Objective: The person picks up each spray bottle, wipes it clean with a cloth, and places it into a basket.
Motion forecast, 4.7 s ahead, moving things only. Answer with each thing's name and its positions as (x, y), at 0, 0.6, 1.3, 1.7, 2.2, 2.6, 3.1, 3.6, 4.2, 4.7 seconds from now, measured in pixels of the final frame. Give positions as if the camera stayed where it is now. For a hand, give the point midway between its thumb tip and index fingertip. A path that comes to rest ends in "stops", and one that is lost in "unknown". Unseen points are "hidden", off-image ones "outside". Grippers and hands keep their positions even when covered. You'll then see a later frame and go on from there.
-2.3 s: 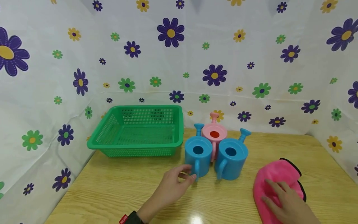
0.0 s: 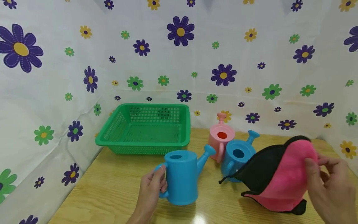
blue watering can: (182, 177) (190, 177) (195, 175) (210, 172) (211, 176) (208, 176) (210, 171) (207, 167) (206, 170) (207, 176)
pink and black cloth: (260, 199) (252, 199) (243, 199) (240, 196) (244, 196) (239, 196) (242, 198) (247, 200) (246, 200) (243, 200)
blue watering can: (238, 158) (238, 158) (238, 158) (255, 158) (260, 157) stops
left hand: (158, 170) (167, 171) (171, 166) (188, 162) (187, 163) (186, 165) (187, 163) (183, 160) (181, 161) (181, 165)

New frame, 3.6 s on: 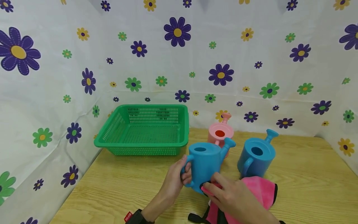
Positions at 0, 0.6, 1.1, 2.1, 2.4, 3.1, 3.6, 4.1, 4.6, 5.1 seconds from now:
blue watering can: (205, 167) (204, 169) (205, 176) (206, 178) (205, 177) (201, 171) (200, 174) (201, 177) (203, 183) (202, 185)
pink and black cloth: (245, 198) (244, 198) (241, 199) (240, 196) (240, 197) (243, 199) (243, 200) (243, 199) (237, 196) (237, 196)
left hand: (181, 160) (179, 161) (180, 165) (184, 168) (184, 167) (176, 163) (173, 164) (174, 166) (176, 168) (176, 171)
right hand: (196, 189) (197, 188) (199, 181) (200, 169) (196, 172) (191, 197) (191, 199) (194, 189) (198, 175) (199, 173)

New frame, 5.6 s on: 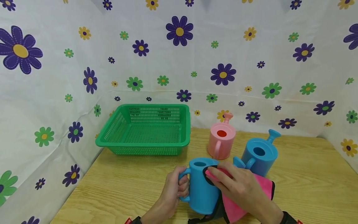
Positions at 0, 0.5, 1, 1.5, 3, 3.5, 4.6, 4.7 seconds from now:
blue watering can: (204, 185) (203, 185) (202, 180) (198, 175) (193, 172) (197, 177) (199, 182) (199, 182)
left hand: (178, 171) (177, 171) (174, 168) (169, 165) (162, 163) (167, 166) (170, 169) (170, 169)
right hand: (202, 174) (202, 175) (201, 179) (197, 186) (198, 191) (200, 185) (208, 171) (208, 170)

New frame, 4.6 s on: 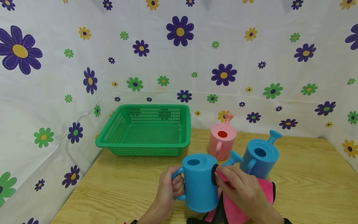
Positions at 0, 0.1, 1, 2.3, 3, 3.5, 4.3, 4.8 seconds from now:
blue watering can: (200, 183) (200, 183) (195, 176) (189, 170) (191, 174) (196, 178) (200, 184) (198, 182)
left hand: (171, 170) (171, 170) (166, 166) (158, 164) (161, 166) (166, 169) (171, 173) (169, 171)
right hand: (209, 172) (209, 171) (205, 177) (202, 183) (204, 180) (207, 175) (211, 170) (210, 173)

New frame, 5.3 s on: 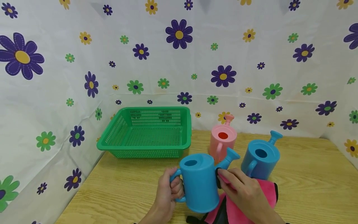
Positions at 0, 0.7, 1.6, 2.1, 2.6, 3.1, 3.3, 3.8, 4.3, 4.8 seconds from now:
blue watering can: (199, 183) (202, 186) (199, 186) (199, 186) (200, 186) (199, 184) (198, 183) (200, 174) (199, 169) (198, 172)
right hand: (211, 174) (217, 168) (225, 162) (226, 160) (220, 164) (212, 173) (211, 176) (221, 167) (221, 169) (218, 173)

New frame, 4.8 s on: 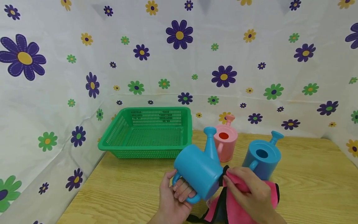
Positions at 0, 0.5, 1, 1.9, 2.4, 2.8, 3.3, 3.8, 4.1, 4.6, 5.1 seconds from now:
blue watering can: (199, 172) (199, 171) (199, 170) (198, 171) (197, 171) (197, 170) (196, 171) (195, 170) (194, 168) (194, 166) (194, 165)
right hand: (218, 173) (210, 182) (203, 193) (213, 175) (218, 170) (219, 167) (216, 168) (213, 173) (210, 177) (205, 185) (201, 191)

